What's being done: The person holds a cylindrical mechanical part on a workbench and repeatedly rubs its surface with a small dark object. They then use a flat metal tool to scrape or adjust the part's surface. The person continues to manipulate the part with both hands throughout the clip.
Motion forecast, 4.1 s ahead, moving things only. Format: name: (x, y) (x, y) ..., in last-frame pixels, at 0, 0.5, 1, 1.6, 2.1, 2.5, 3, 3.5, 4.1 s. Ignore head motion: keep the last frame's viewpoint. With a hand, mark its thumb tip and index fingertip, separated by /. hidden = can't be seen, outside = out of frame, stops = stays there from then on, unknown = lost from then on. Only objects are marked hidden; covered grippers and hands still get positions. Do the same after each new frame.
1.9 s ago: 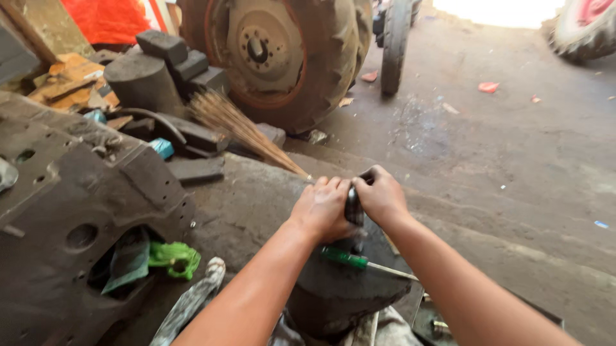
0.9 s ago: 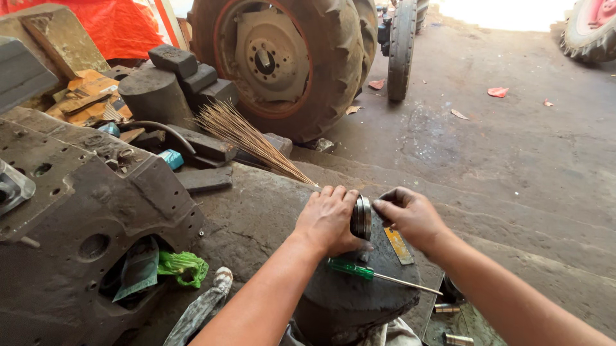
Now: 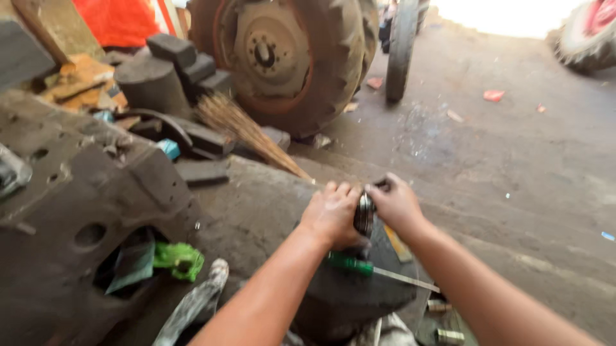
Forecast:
grooved metal piston: (362, 213) (362, 214) (358, 211) (361, 216) (360, 219) (361, 217) (360, 218) (359, 214) (354, 201)
small dark abrasive piece: (379, 186) (382, 209) (382, 202) (381, 196) (376, 200) (378, 201) (403, 188) (428, 174) (413, 191)
left hand: (363, 248)/(356, 195) (363, 240)/(354, 197) (367, 235)/(353, 194) (359, 240)/(357, 191) (361, 243)/(359, 193) (363, 238)/(358, 195) (363, 250)/(360, 194) (365, 245)/(358, 188) (365, 226)/(352, 181)
right hand: (366, 190)/(369, 192) (372, 198)/(374, 198) (369, 194)/(375, 197) (370, 193)/(371, 194) (373, 195)/(370, 189) (373, 195)/(370, 188) (367, 192)/(368, 203) (422, 169)/(425, 175) (401, 197)/(408, 199)

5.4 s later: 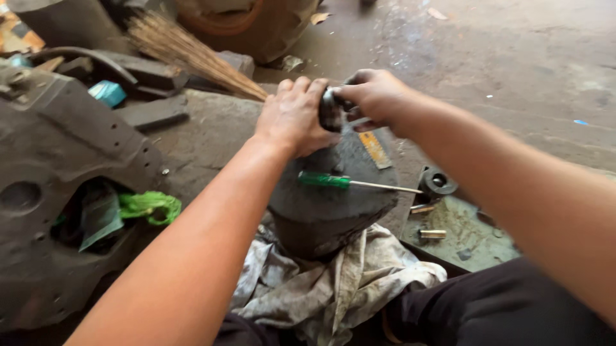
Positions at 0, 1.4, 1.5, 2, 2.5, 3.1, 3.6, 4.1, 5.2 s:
small dark abrasive piece: (346, 94) (350, 88) (347, 99) (350, 109) (383, 84) (362, 85) (339, 98) (353, 108) (359, 155)
flat yellow metal blade: (374, 149) (374, 149) (374, 149) (374, 149) (374, 149) (374, 149) (374, 149) (374, 149) (380, 138)
left hand: (334, 140)/(321, 79) (334, 145)/(327, 89) (332, 145)/(325, 91) (335, 151)/(325, 96) (336, 157)/(325, 83) (348, 144)/(305, 101) (349, 139)/(308, 105) (348, 144)/(310, 101) (349, 135)/(304, 98)
right hand: (337, 93)/(343, 98) (338, 88)/(341, 98) (339, 94)/(342, 103) (340, 103)/(345, 112) (378, 78)/(380, 86) (362, 86)/(364, 88) (332, 102)/(343, 96) (346, 113)/(354, 105) (385, 142)/(396, 147)

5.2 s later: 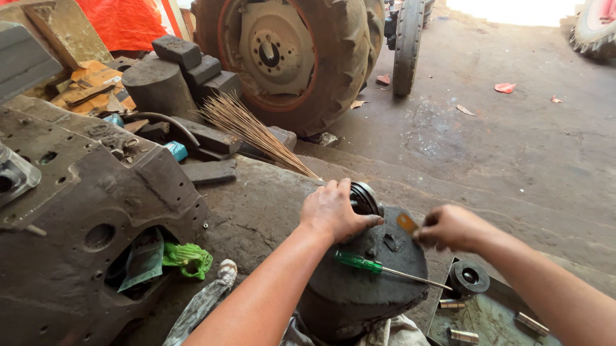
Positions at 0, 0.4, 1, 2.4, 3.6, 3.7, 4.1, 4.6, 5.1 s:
grooved metal piston: (362, 201) (364, 205) (363, 204) (353, 203) (362, 207) (364, 212) (362, 210) (364, 212) (374, 212)
flat yellow metal blade: (410, 227) (372, 175) (366, 179) (374, 171) (387, 175) (380, 168) (383, 169) (383, 175) (412, 174)
left hand: (383, 224)/(345, 186) (380, 229)/(346, 176) (380, 227)/(346, 189) (366, 230)/(345, 185) (374, 234)/(353, 182) (374, 235)/(358, 179) (375, 236)/(356, 188) (372, 240)/(358, 188) (376, 239)/(362, 189)
right hand: (415, 231)/(425, 237) (372, 183)/(372, 174) (368, 186)/(370, 176) (362, 180)/(366, 175) (371, 184)/(373, 178) (369, 179)/(372, 173) (372, 180)/(373, 176) (376, 185)/(377, 179) (399, 189)/(400, 183)

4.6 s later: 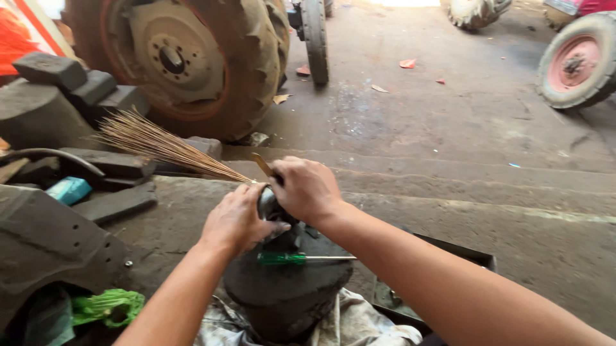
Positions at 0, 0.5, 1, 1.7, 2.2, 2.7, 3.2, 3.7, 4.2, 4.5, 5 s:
grooved metal piston: (271, 208) (281, 205) (283, 208) (287, 216) (291, 211) (286, 216) (290, 215) (288, 205) (286, 201) (285, 202) (283, 208)
flat yellow metal blade: (264, 167) (298, 160) (320, 173) (320, 173) (296, 169) (281, 182) (284, 176) (283, 173) (290, 167) (288, 168) (276, 178)
left hand: (285, 233)/(262, 184) (288, 231)/(266, 184) (297, 223)/(265, 174) (292, 219)/(269, 181) (301, 234)/(260, 185) (304, 224)/(262, 198) (303, 228)/(259, 183) (296, 229)/(259, 183) (296, 226)/(260, 192) stops
right hand: (273, 178)/(275, 172) (298, 177)/(300, 170) (319, 182)/(322, 183) (320, 180)/(320, 183) (298, 177)/(299, 168) (284, 184)/(288, 175) (285, 182)/(284, 170) (284, 183)/(283, 171) (288, 180)/(287, 173) (284, 182)/(284, 171) (280, 183)/(278, 171)

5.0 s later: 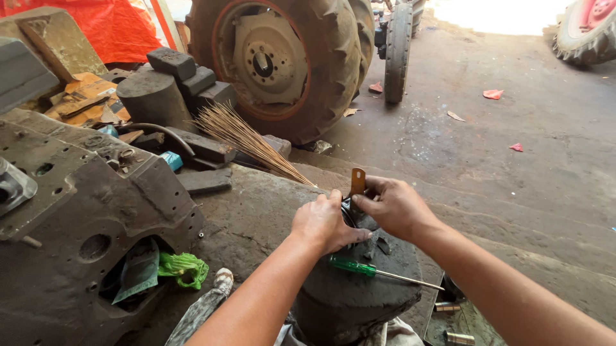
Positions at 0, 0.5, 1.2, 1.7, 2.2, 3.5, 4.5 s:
flat yellow metal blade: (357, 187) (366, 179) (357, 186) (366, 178) (364, 188) (380, 184) (365, 188)
right hand: (362, 193)/(359, 180) (362, 192)/(360, 185) (353, 197)/(350, 193) (362, 190)/(362, 183) (365, 192)/(364, 187) (376, 190)/(371, 193) (365, 198)/(364, 187)

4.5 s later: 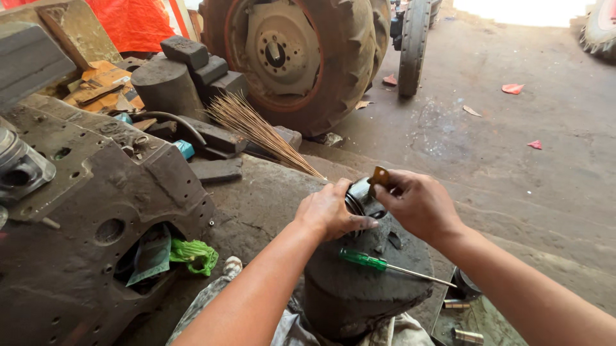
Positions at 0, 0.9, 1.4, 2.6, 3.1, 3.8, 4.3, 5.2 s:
grooved metal piston: (365, 203) (360, 197) (360, 196) (353, 194) (355, 194) (353, 193) (353, 192) (361, 196)
flat yellow metal blade: (378, 182) (374, 189) (382, 187) (394, 180) (382, 178) (378, 185) (373, 183) (379, 176)
left hand: (375, 227)/(348, 186) (371, 227)/(349, 176) (369, 224)/(345, 177) (364, 208)/(332, 182) (368, 213)/(341, 170) (364, 214)/(344, 169) (364, 218)/(343, 174) (368, 227)/(346, 174)
right hand: (378, 192)/(378, 181) (371, 187)/(375, 181) (378, 190)/(378, 186) (382, 190)/(387, 197) (374, 180)/(379, 177) (375, 188)/(377, 181) stops

